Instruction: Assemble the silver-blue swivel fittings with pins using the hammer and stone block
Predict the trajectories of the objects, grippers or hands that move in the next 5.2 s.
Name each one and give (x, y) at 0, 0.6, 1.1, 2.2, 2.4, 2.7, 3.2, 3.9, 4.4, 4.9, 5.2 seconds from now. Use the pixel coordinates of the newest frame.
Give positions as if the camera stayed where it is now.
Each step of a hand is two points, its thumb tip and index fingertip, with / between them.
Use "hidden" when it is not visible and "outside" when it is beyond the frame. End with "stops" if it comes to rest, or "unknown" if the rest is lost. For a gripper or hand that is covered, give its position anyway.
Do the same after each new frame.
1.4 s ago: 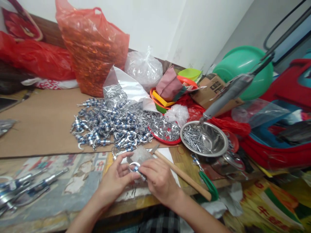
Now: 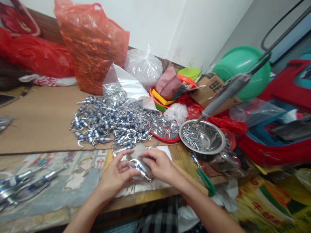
wooden-handled hammer: (184, 173) (184, 173) (177, 166) (182, 173) (175, 171) (185, 174) stops
silver-blue swivel hook fitting: (140, 168) (140, 170) (140, 169) (48, 162) (25, 160) stops
silver-blue swivel hook fitting: (114, 153) (114, 153) (114, 153) (114, 153) (114, 153) (117, 154) (132, 163) (140, 168) (143, 175) stops
right hand: (144, 162)/(138, 160) (138, 162)/(135, 161) (168, 162)/(167, 158) (172, 169)/(169, 160) (169, 152)/(165, 148) (159, 128)/(158, 123) (165, 129)/(163, 128) (146, 169)/(139, 171) (152, 187)/(143, 184) (153, 184)/(143, 182) (151, 188)/(143, 184)

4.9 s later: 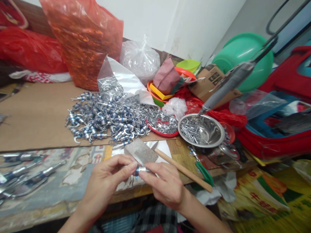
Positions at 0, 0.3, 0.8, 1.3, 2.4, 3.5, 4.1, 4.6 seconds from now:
silver-blue swivel hook fitting: (138, 170) (138, 169) (139, 167) (139, 168) (138, 164) (133, 163) (134, 163) (136, 163)
left hand: (135, 164)/(136, 168) (136, 164)/(136, 169) (137, 163)/(136, 154) (138, 163)/(129, 145) (138, 162)/(129, 144) (137, 162)/(130, 145) stops
right hand: (149, 178)/(139, 176) (147, 182)/(139, 178) (148, 172)/(138, 168) (164, 134)/(158, 132) (151, 145)/(145, 140) (139, 170)/(139, 170) (140, 173)/(140, 173) (144, 175)/(140, 171)

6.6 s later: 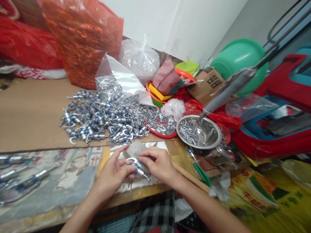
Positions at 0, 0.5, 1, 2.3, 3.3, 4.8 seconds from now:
wooden-handled hammer: (181, 170) (181, 170) (181, 170) (178, 178) (181, 168) (181, 168)
silver-blue swivel hook fitting: (138, 170) (137, 168) (136, 167) (139, 170) (140, 162) (139, 163)
left hand: (137, 165)/(130, 146) (138, 165)/(131, 146) (138, 165)/(130, 146) (139, 165)/(129, 145) (136, 162)/(139, 157) (136, 161)/(136, 163)
right hand: (141, 158)/(137, 158) (141, 158)/(134, 153) (140, 160)/(135, 154) (169, 169)/(160, 155) (166, 125)/(164, 124) (147, 169)/(139, 168)

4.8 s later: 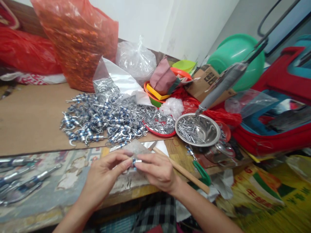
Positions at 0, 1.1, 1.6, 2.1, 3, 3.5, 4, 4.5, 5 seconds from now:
wooden-handled hammer: (179, 168) (179, 168) (179, 168) (179, 168) (175, 166) (172, 170) (174, 171) (176, 159) (176, 159)
left hand: (132, 160)/(133, 162) (134, 162)/(127, 145) (134, 162)/(127, 145) (134, 163)/(128, 145) (135, 163)/(128, 145) (136, 163)/(127, 145) (135, 163)/(127, 144) (133, 164)/(133, 163) (136, 165)/(139, 165)
right hand: (143, 167)/(135, 167) (164, 126)/(159, 124) (153, 134)/(149, 132) (137, 161)/(132, 151) (165, 160)/(164, 154) (164, 167)/(151, 154) (163, 170)/(149, 157) (164, 137)/(160, 134) (163, 124)/(159, 121)

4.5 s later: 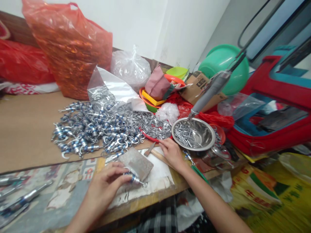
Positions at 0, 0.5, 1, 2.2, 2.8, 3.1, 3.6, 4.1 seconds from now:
left hand: (130, 174)/(131, 174) (133, 176)/(136, 175) (134, 175)/(132, 162) (135, 178)/(129, 160) (135, 177)/(125, 157) stops
right hand: (161, 144)/(157, 140) (160, 130)/(156, 127) (141, 167)/(136, 155) (137, 182)/(134, 180) (155, 132)/(156, 129) (153, 140)/(150, 141) (132, 168)/(128, 170) (145, 156)/(140, 153)

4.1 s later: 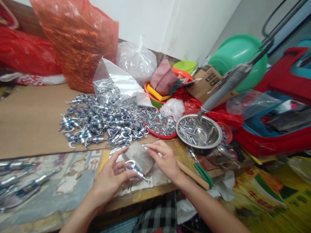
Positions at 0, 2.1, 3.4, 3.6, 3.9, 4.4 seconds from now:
silver-blue swivel hook fitting: (138, 171) (22, 159) stops
silver-blue swivel hook fitting: (71, 138) (74, 141) (131, 167) (132, 170) (134, 172) (139, 172)
left hand: (138, 169)/(129, 149) (81, 147)/(85, 137) (134, 168)/(130, 151) (135, 171)/(132, 153) (135, 173)/(136, 160) (133, 167)/(134, 166)
right hand: (149, 150)/(145, 147) (154, 128)/(152, 126) (136, 164)/(136, 162) (138, 166)/(138, 163) (138, 169)/(138, 168) (149, 179)/(137, 176)

